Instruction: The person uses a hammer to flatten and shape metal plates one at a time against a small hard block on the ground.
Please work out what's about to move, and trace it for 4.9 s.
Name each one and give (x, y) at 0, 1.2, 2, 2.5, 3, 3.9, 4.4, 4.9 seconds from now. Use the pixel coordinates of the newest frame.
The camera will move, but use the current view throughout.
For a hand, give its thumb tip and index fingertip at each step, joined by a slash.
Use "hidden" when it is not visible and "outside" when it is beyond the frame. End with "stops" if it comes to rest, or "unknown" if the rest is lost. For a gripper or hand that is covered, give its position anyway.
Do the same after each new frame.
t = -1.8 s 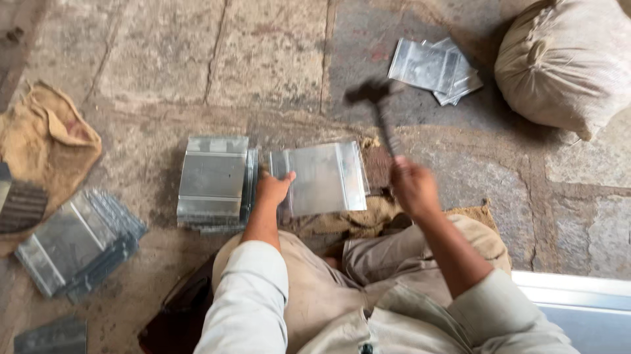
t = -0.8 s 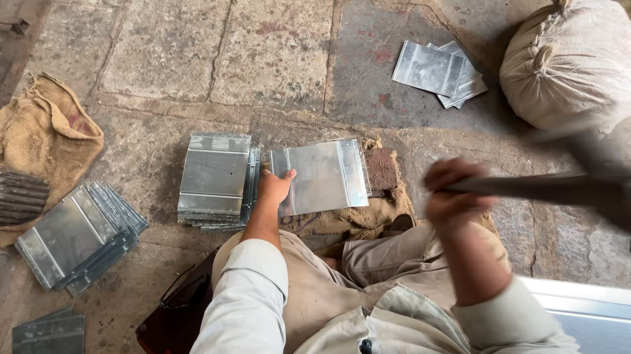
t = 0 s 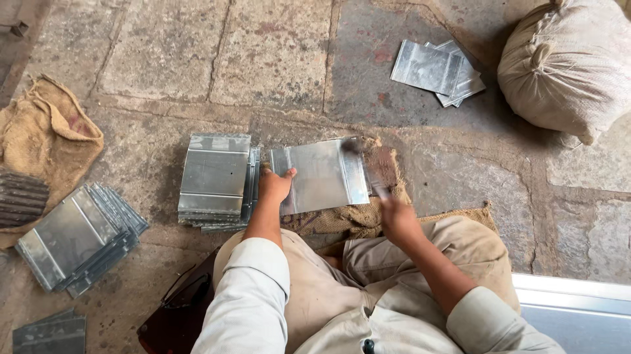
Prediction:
ball-peen hammer: (366, 172) (501, 203) (360, 185) (519, 211) (507, 127) (416, 192) (565, 179) (397, 147)
right hand: (384, 192)/(380, 203) (425, 194)/(414, 192) (376, 205)/(382, 208) (434, 205)/(425, 196) (466, 181)/(444, 175) (391, 206)/(390, 206) (481, 200)/(466, 189) (411, 188)/(412, 194)

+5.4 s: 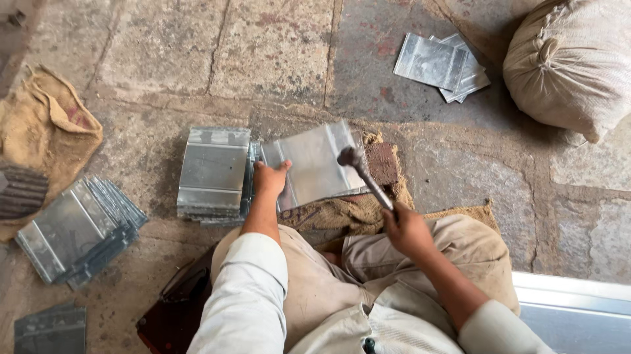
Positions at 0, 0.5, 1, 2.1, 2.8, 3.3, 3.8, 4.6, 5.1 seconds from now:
ball-peen hammer: (367, 178) (417, 195) (510, 192) (381, 197) (394, 189) (400, 191) (429, 167) (393, 177) (414, 190)
galvanized metal plate: (313, 165) (312, 168) (313, 166) (309, 165) (299, 158) (324, 164) (317, 162) (309, 154) (323, 169)
left hand: (290, 163)/(257, 165) (289, 164)/(256, 167) (288, 161)/(259, 167) (284, 159)/(252, 165) (260, 149)/(257, 147) (271, 177)/(276, 165) (277, 165)/(271, 164) (282, 164)/(261, 163) (274, 161)/(275, 159)
right hand: (384, 214)/(388, 218) (401, 214)/(401, 213) (441, 217)/(436, 212) (390, 229)/(395, 229) (397, 212)/(397, 227) (399, 211)/(398, 225) (426, 211)/(426, 212) (397, 213)/(405, 217) (409, 210)/(408, 217)

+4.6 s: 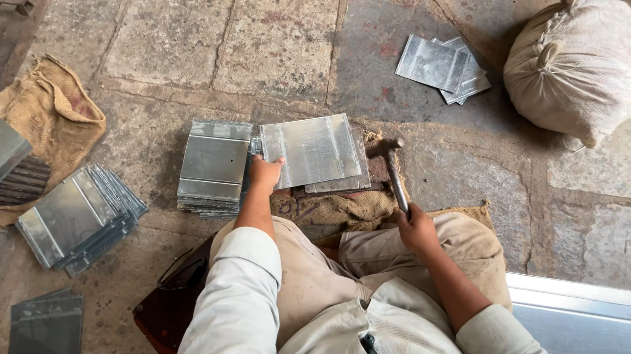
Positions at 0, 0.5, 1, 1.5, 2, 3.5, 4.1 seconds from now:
ball-peen hammer: (392, 174) (413, 188) (413, 184) (413, 173) (384, 186) (365, 184) (421, 186)
galvanized metal plate: (311, 150) (324, 165) (328, 166) (317, 164) (319, 159) (346, 159) (339, 155)
left hand: (284, 160)/(262, 158) (276, 156)/(277, 154) (285, 164)/(273, 164) (286, 176)/(271, 176) (288, 171)/(270, 168) (310, 175)/(300, 160) (306, 157)/(308, 157)
right hand: (396, 210)/(403, 214) (408, 207)/(407, 215) (405, 209)/(407, 219) (405, 200)/(413, 203) (392, 225)/(398, 213) (378, 221)/(382, 212) (409, 215)/(411, 221)

